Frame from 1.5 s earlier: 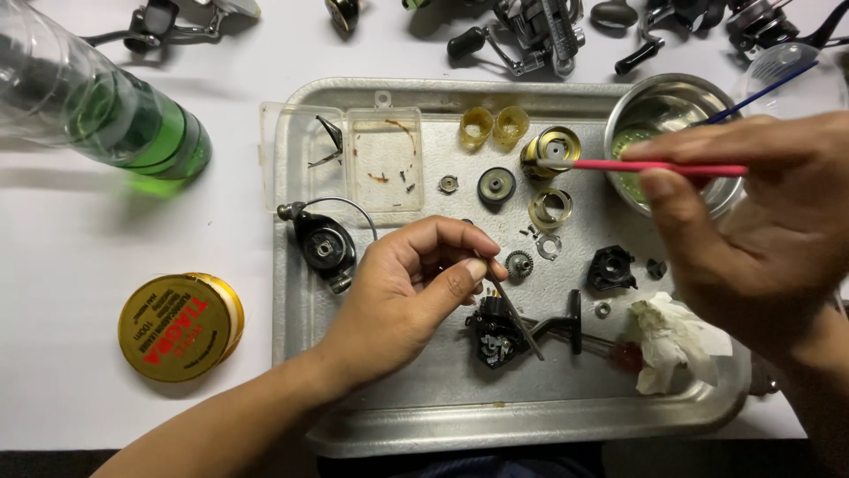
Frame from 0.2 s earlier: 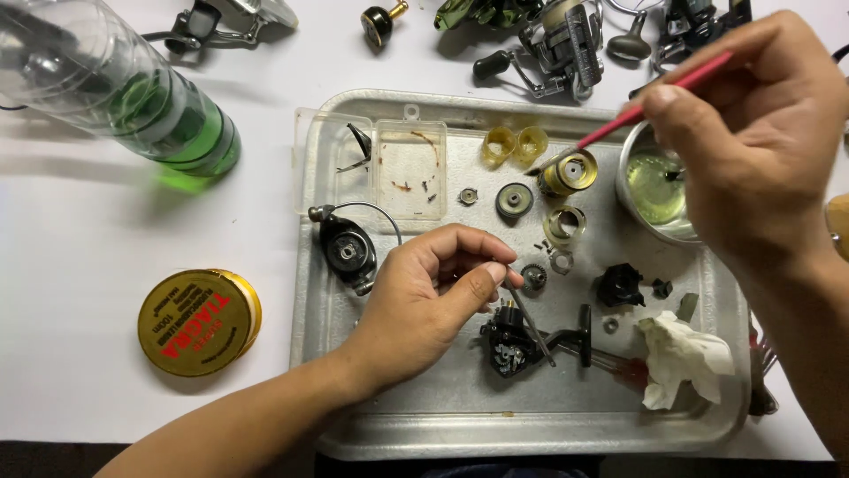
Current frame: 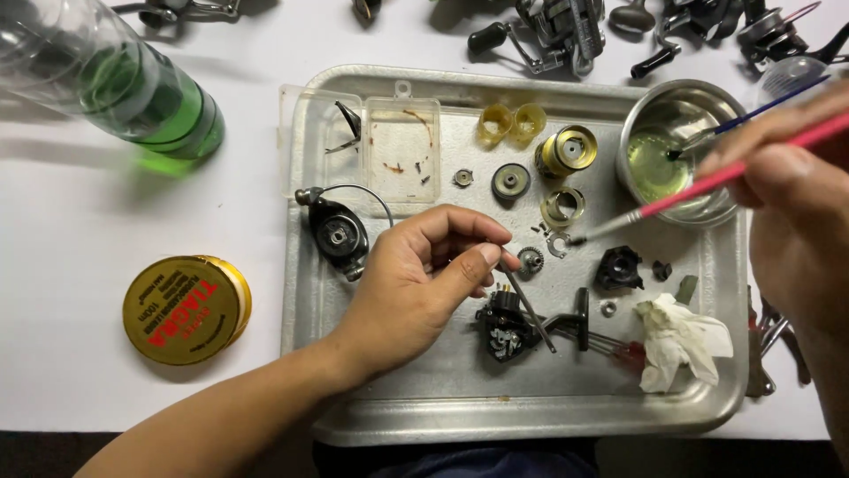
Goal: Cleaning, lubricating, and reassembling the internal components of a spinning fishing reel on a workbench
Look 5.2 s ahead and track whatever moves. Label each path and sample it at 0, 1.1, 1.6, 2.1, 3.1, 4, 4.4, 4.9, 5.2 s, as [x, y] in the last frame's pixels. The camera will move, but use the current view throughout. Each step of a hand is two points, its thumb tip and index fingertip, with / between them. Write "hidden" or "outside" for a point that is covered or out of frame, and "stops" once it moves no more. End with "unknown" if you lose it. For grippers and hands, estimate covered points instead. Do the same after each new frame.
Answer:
red-handled paintbrush: [710, 182] [679, 360] [652, 328] [669, 340] [653, 384] [679, 365] [672, 344] [672, 312] [675, 352]
metal reel main shaft: [527, 305] [525, 314] [527, 320] [528, 321] [529, 327] [534, 327] [528, 330] [530, 334] [526, 327]
left hand: [496, 252]/[504, 243] [497, 253]/[506, 242] [502, 258]/[511, 247] [503, 258]/[511, 247] [511, 267]/[508, 257] [509, 266]/[513, 254] [509, 270]/[519, 256] stops
right hand: [761, 154]/[765, 142] [708, 376]/[727, 342] [672, 331]/[701, 322] [686, 340]/[700, 335] [664, 400]/[693, 389] [706, 378]/[732, 357] [700, 357]/[728, 330] [706, 322]/[735, 293] [709, 359]/[720, 333]

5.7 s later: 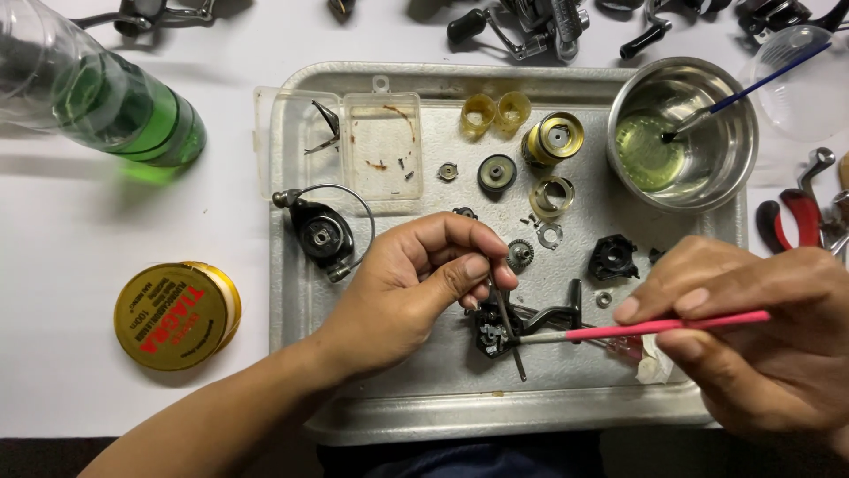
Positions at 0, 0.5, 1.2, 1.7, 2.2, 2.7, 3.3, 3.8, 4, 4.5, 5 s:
red-handled paintbrush: [637, 328] [650, 338] [386, 101] [390, 94] [422, 107] stops
metal reel main shaft: [507, 327] [501, 325] [505, 333] [492, 322] [486, 306] [480, 290] [486, 266] [478, 281] [476, 283] [481, 288] [484, 291]
black spinning reel body: [496, 328] [496, 328] [496, 328] [496, 328] [496, 328] [495, 331] [496, 355] [492, 378] stops
left hand: [487, 263]/[500, 257] [484, 261]/[500, 255] [496, 273]/[511, 261] [490, 264]/[489, 252] [475, 263]/[475, 249] [462, 232]/[461, 218] [481, 203]/[478, 189] [477, 220]/[474, 205] [478, 222]/[472, 207] [482, 225]/[475, 214] [489, 233]/[483, 221]
right hand: [677, 340]/[688, 304] [689, 342]/[704, 307] [396, 113]/[380, 87] [398, 109]/[388, 76] [520, 91]/[488, 110] [527, 339]/[538, 309] [569, 331]/[541, 317] [565, 356]/[538, 336] stops

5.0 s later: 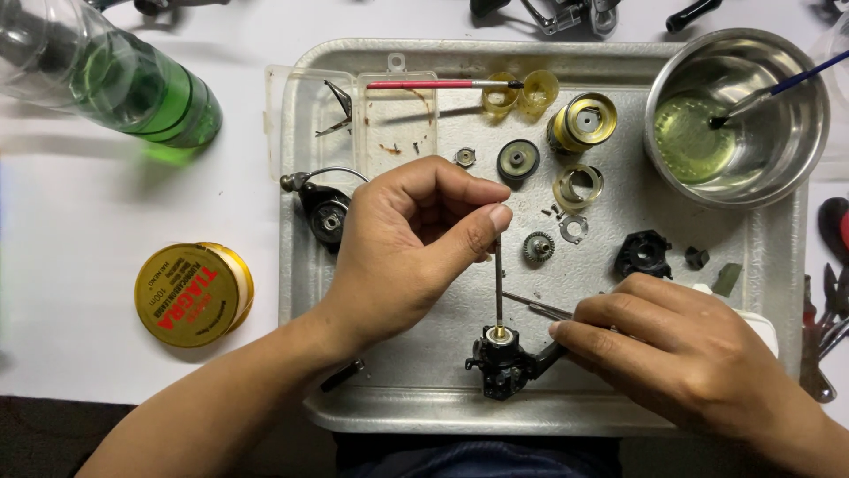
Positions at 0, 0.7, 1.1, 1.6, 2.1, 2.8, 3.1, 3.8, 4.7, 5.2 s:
metal reel main shaft: [499, 280] [509, 281] [514, 283] [584, 192] [591, 168] [589, 190] [588, 192] [607, 195] [622, 266] [624, 266]
black spinning reel body: [504, 364] [508, 358] [513, 353] [558, 310] [567, 280] [551, 282] [551, 282] [564, 293] [576, 335] [573, 334]
left hand: [507, 218]/[501, 205] [523, 233]/[517, 220] [530, 240]/[523, 229] [532, 262]/[552, 247] [525, 296]/[535, 246] [540, 306]/[515, 247] [540, 302]/[511, 254] [535, 284]/[524, 259] [548, 324]/[546, 297] [541, 350]/[547, 296]
right hand: [585, 347]/[557, 328] [581, 343]/[563, 324] [584, 336]/[571, 314] [622, 316]/[621, 287] [625, 298]/[627, 265] [604, 313]/[613, 293] [603, 316]/[613, 293] [611, 327]/[621, 298] [656, 231]/[662, 224] [652, 228]/[673, 238]

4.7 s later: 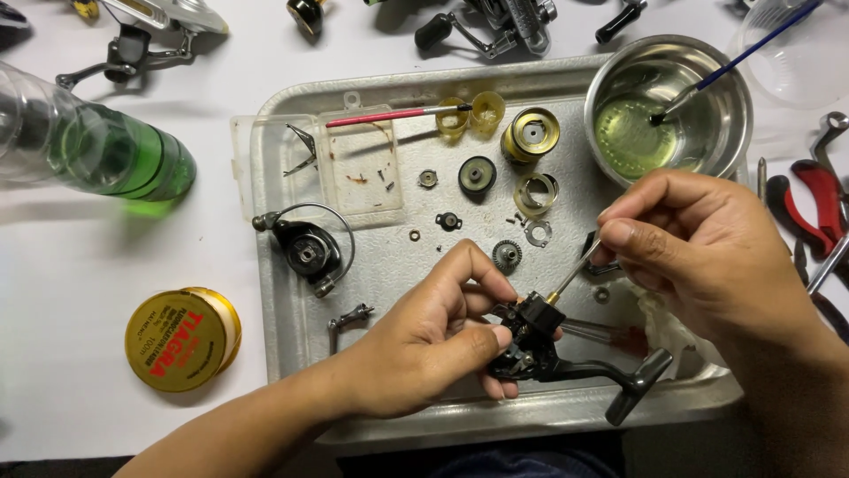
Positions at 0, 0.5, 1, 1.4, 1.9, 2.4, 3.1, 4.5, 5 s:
metal reel main shaft: [577, 268] [578, 268] [574, 274] [573, 276] [567, 280] [567, 280] [572, 267] [293, 201] [352, 217]
black spinning reel body: [531, 340] [530, 340] [530, 339] [528, 339] [522, 340] [522, 339] [519, 329] [340, 292] [394, 297]
left hand: [509, 333]/[505, 307] [506, 357]/[507, 306] [504, 358]/[506, 304] [502, 357]/[504, 306] [485, 358]/[502, 304] [491, 359]/[501, 305] [503, 305]/[490, 293] [289, 300]/[304, 255] [354, 303]/[358, 272]
right hand: [602, 232]/[608, 226] [597, 231]/[617, 238] [593, 240]/[611, 244] [587, 242]/[611, 247] [587, 247]/[609, 249] [581, 250]/[606, 253] [595, 236]/[588, 224] [471, 280]/[482, 288] [473, 333]/[483, 330]

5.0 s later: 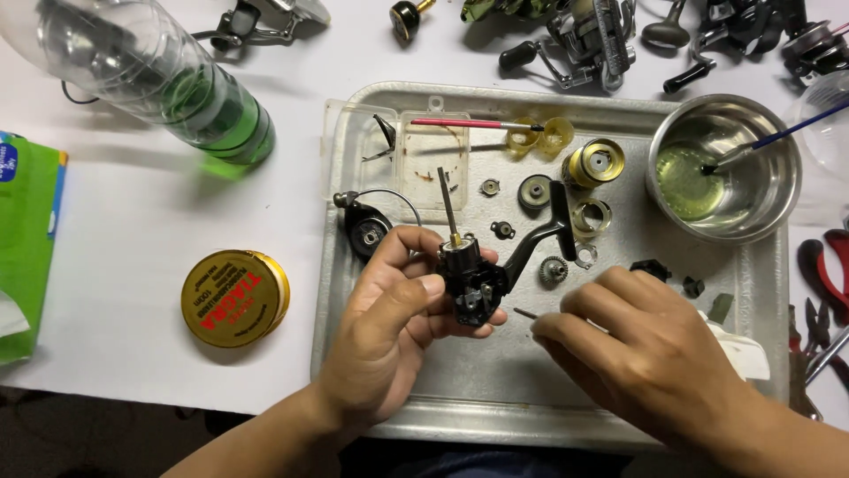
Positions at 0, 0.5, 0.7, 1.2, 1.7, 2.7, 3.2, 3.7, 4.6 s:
metal reel main shaft: [447, 204] [505, 242] [510, 244] [507, 242] [514, 246] [514, 245] [516, 246] [528, 254] [538, 262]
black spinning reel body: [474, 283] [532, 317] [537, 317] [537, 315] [544, 319] [547, 318] [547, 317] [554, 323] [555, 325]
small metal pin: [527, 315] [550, 339] [548, 336] [558, 336] [567, 338] [556, 333] [559, 336] hidden hidden
left hand: [440, 281]/[439, 256] [506, 320]/[495, 295] [516, 323]/[503, 297] [517, 320]/[503, 294] [521, 320]/[510, 301] [527, 321]/[511, 304] [529, 321]/[513, 301] [535, 329]/[518, 303] [545, 341]/[523, 312]
right hand: [537, 330]/[545, 329] [562, 348]/[556, 336] [557, 343]/[553, 333] [568, 343]/[570, 330] [587, 341]/[577, 340] [563, 338]/[572, 327] [568, 339]/[572, 330] [567, 348]/[575, 340] [570, 353]/[577, 345]

